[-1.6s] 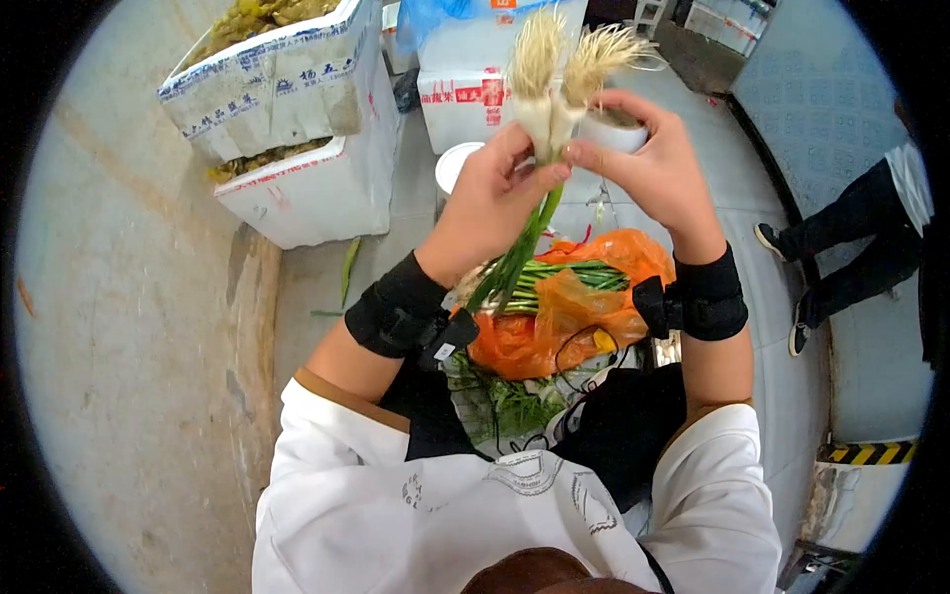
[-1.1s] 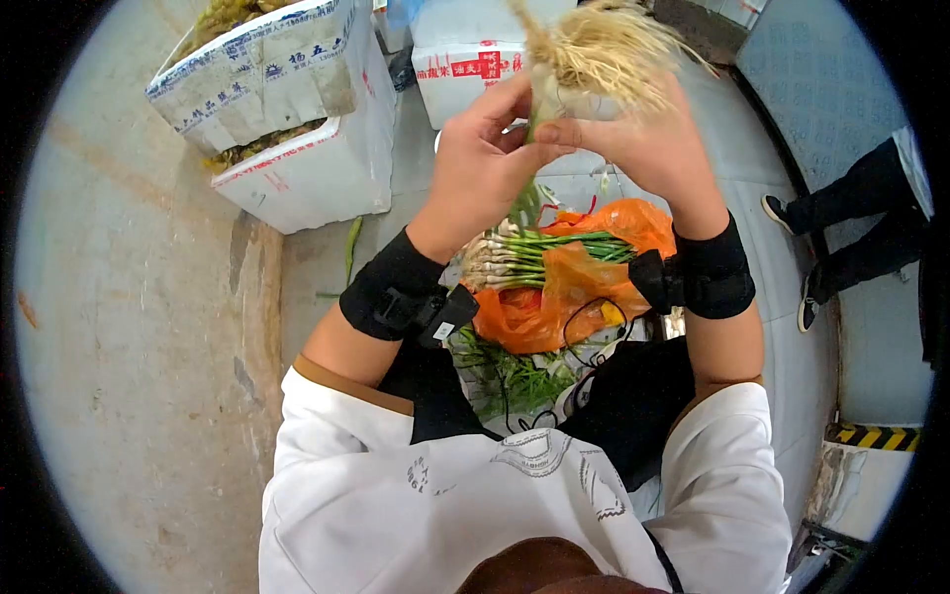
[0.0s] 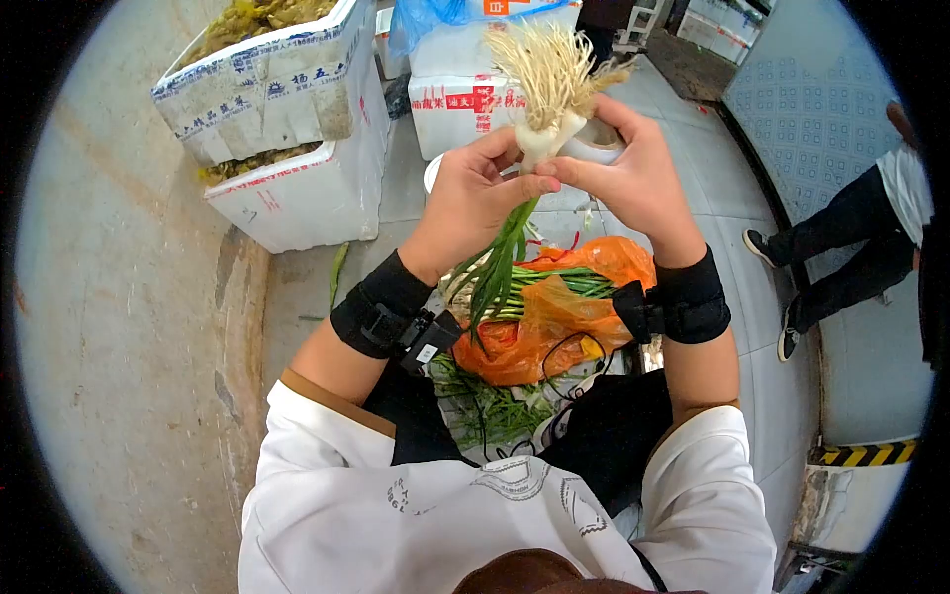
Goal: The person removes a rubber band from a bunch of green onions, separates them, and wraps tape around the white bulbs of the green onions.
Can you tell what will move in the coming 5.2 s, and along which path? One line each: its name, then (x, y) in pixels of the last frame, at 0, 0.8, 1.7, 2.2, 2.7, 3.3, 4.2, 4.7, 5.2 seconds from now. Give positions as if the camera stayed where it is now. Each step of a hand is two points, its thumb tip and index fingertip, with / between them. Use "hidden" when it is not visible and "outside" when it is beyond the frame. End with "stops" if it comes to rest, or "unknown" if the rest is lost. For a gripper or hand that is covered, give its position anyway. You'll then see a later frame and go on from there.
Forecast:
small bunch of green onions: (531, 178) (537, 167) (541, 179) (541, 174) (534, 173) (536, 168) (516, 174) (470, 166) (492, 193)
roll of white tape: (597, 141) (602, 135) (608, 143) (602, 140) (598, 134) (594, 137) (573, 155) (581, 148) (526, 188)
left hand: (550, 174)/(548, 143) (551, 170)/(539, 116) (551, 162)/(548, 118) (539, 152)/(541, 119) (539, 153)/(543, 116) (535, 148)/(542, 114) (534, 150)/(533, 140) (472, 112)/(481, 118) (509, 133)/(515, 126)
right hand: (553, 160)/(561, 112) (556, 153)/(570, 99) (561, 159)/(567, 111) (558, 160)/(568, 112) (553, 151)/(569, 112) (563, 145)/(566, 108) (542, 154)/(551, 106) (546, 164)/(548, 125) (494, 194)/(502, 163)

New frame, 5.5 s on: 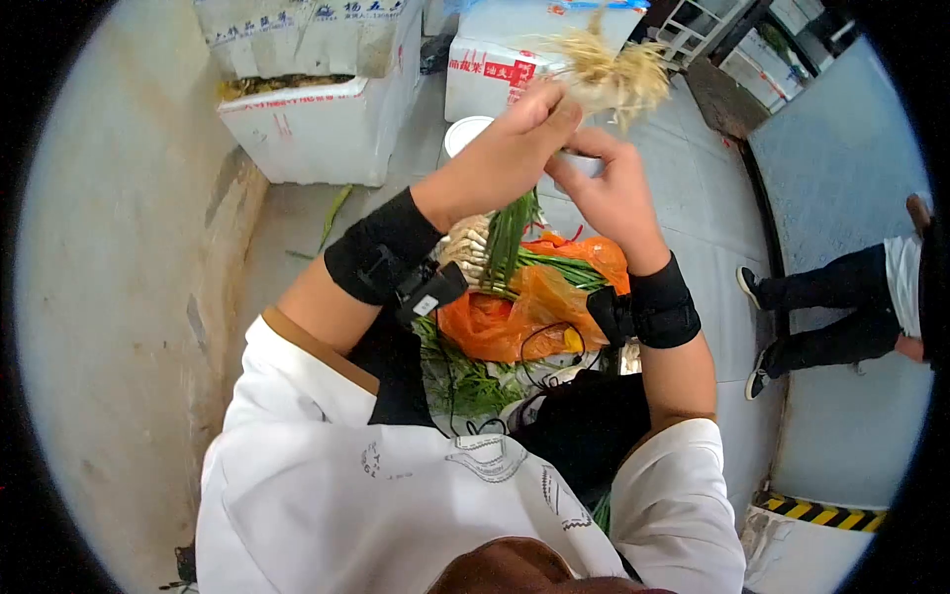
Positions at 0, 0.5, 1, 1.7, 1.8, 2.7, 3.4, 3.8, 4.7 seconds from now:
small bunch of green onions: (549, 146) (569, 135) (549, 127) (553, 130) (554, 134) (559, 130) (557, 121) (579, 147) (565, 145)
roll of white tape: (579, 166) (618, 143) (614, 142) (606, 131) (609, 128) (609, 135) (625, 130) (632, 152) (624, 173)
left hand: (575, 100)/(587, 92) (559, 114)/(575, 144) (595, 144)/(587, 115) (584, 138)/(577, 137) (585, 136)/(578, 131) (580, 140)/(575, 136) (592, 131)/(583, 128) (604, 151)/(595, 151) (599, 154)/(594, 131)
right hand: (549, 156)/(558, 143) (601, 113)/(590, 105) (640, 137)/(606, 90) (626, 145)/(609, 85) (630, 142)/(617, 84) (620, 155)/(612, 95) (626, 163)/(631, 104) (634, 162)/(654, 119) (629, 167)/(641, 135)

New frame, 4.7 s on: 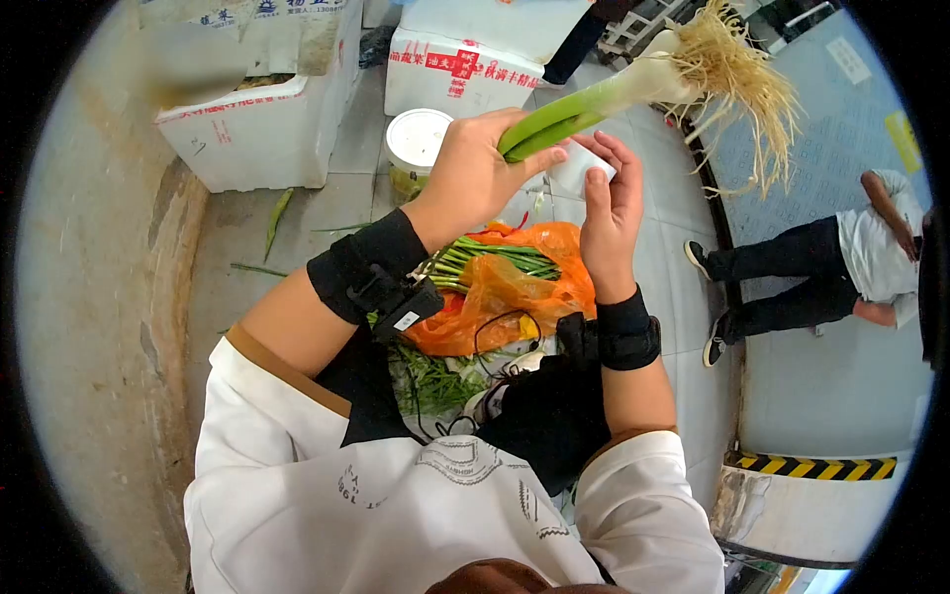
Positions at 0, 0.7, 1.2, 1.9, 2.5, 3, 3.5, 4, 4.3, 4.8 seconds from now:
small bunch of green onions: (522, 141) (528, 145) (522, 146) (504, 126) (514, 116) (522, 122) (535, 119) (550, 126) (538, 124) (536, 118)
roll of white tape: (583, 166) (579, 169) (581, 174) (608, 155) (570, 123) (570, 130) (584, 126) (600, 127) (595, 128) (588, 116)
left hand: (558, 149)/(552, 125) (549, 148)/(542, 132) (548, 148)/(543, 137) (535, 112)/(536, 109) (502, 90)/(516, 86) (527, 118)/(526, 95) (527, 105)/(535, 94) (541, 102)/(543, 110) (537, 99)/(534, 100) (524, 88)/(516, 80)
right hand: (589, 160)/(600, 126) (573, 159)/(592, 135) (576, 164)/(591, 143) (591, 137)/(588, 126) (538, 107)/(545, 99) (537, 113)/(552, 117) (549, 114)/(562, 112) (562, 126)/(561, 106) (558, 123)/(558, 101) (556, 108)/(554, 87)

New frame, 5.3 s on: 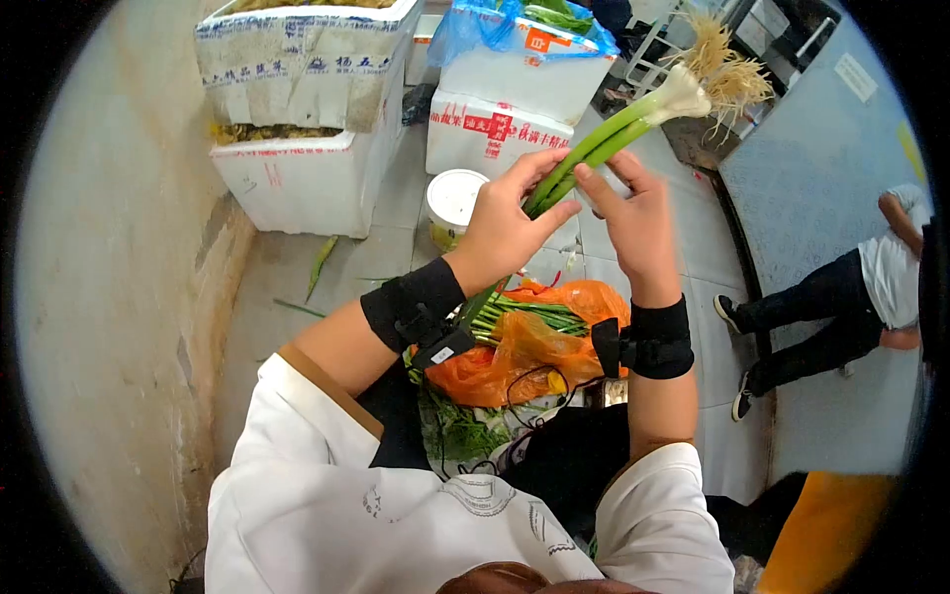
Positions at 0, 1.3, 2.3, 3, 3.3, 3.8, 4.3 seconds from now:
left hand: (563, 198)/(565, 158) (572, 202)/(582, 172) (571, 190)/(581, 161) (568, 185)/(582, 153) (571, 204)/(587, 155) (566, 194)/(575, 138) (576, 191)/(581, 154)
right hand: (578, 171)/(581, 153) (583, 202)/(595, 159) (584, 191)/(597, 147) (577, 179)/(597, 143) (577, 181)/(596, 147) (582, 179)/(594, 144) (577, 189)/(589, 151)

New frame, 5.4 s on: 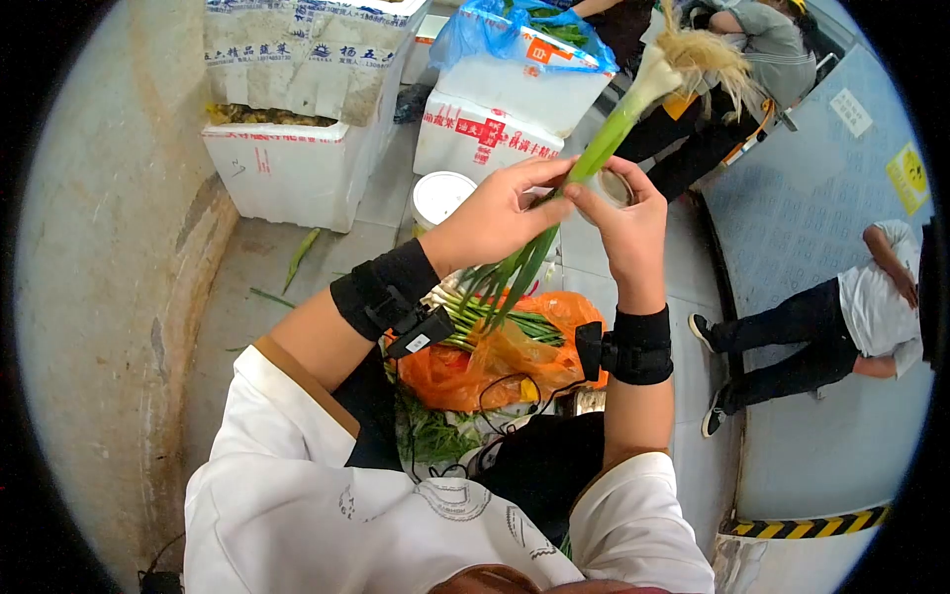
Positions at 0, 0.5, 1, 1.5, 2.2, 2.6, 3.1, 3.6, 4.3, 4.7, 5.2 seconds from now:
small bunch of green onions: (574, 181) (563, 186) (558, 180) (570, 180) (571, 185) (563, 179) (553, 196) (564, 182) (565, 190) (567, 199) (620, 223)
roll of white tape: (609, 189) (606, 193) (603, 186) (608, 189) (611, 191) (604, 186) (598, 198) (612, 214) (616, 196) (626, 209) hidden
left hand: (568, 202)/(586, 157) (562, 192)/(577, 153) (559, 189)/(565, 144) (567, 206)/(576, 162) (567, 197)/(577, 163) (565, 195)/(575, 171) (554, 202)/(564, 168) (563, 192)/(570, 167) (561, 205)/(561, 202) (569, 213)/(557, 207) (617, 222)/(621, 208)
right hand: (572, 185)/(589, 159) (577, 188)/(591, 160) (570, 187)/(588, 160) (571, 188)/(593, 160) (576, 195)/(592, 161) (575, 188)/(592, 160) (564, 193)/(599, 168) (588, 212)/(609, 190) (580, 185)/(589, 180) (582, 194)/(592, 190) (644, 210)/(662, 198)

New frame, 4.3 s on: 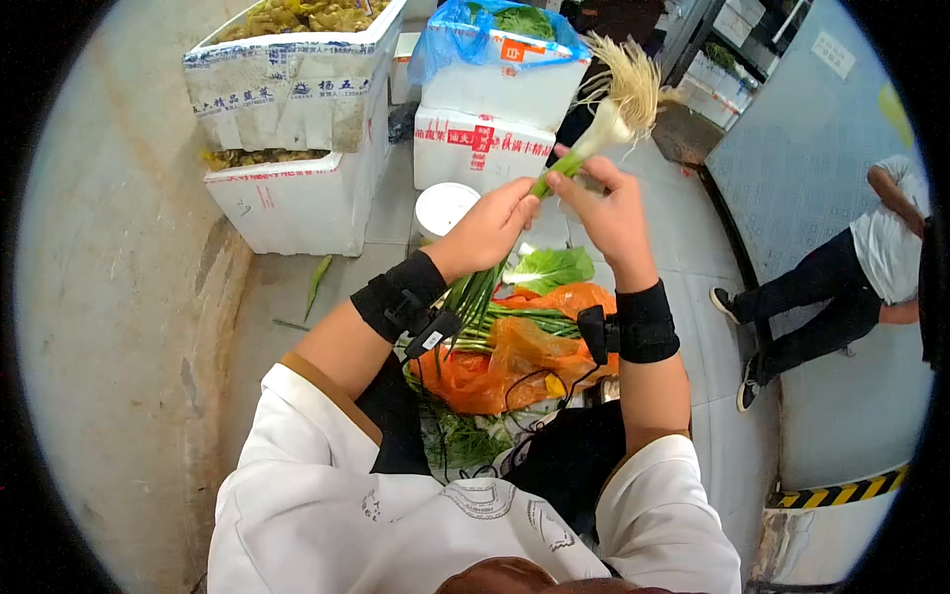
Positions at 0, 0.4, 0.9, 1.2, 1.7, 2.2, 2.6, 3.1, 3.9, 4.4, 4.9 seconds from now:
small bunch of green onions: (540, 187) (544, 195) (597, 209) (644, 235) (735, 330) (670, 445) (645, 421) hidden hidden hidden hidden
roll of white tape: (591, 184) (602, 194) hidden hidden hidden hidden hidden (632, 269) (531, 263) (524, 277) (524, 281)
left hand: (538, 201)/(540, 199) (548, 209)/(537, 205) (596, 210)/(599, 195) (623, 241)/(635, 191) (541, 242)/(547, 235) (480, 252)/(481, 249) (443, 250)/(443, 251) (497, 272)/(506, 267) (517, 232)/(536, 247) (514, 247)/(531, 267) (514, 249)/(533, 262)
right hand: (553, 180)/(563, 173) (556, 188)/(566, 182) (615, 192)/(632, 178) (669, 220)/(677, 218) (736, 313)/(744, 309) (671, 419)/(676, 409) (634, 416)/(643, 411) (604, 288)/(611, 239) unknown

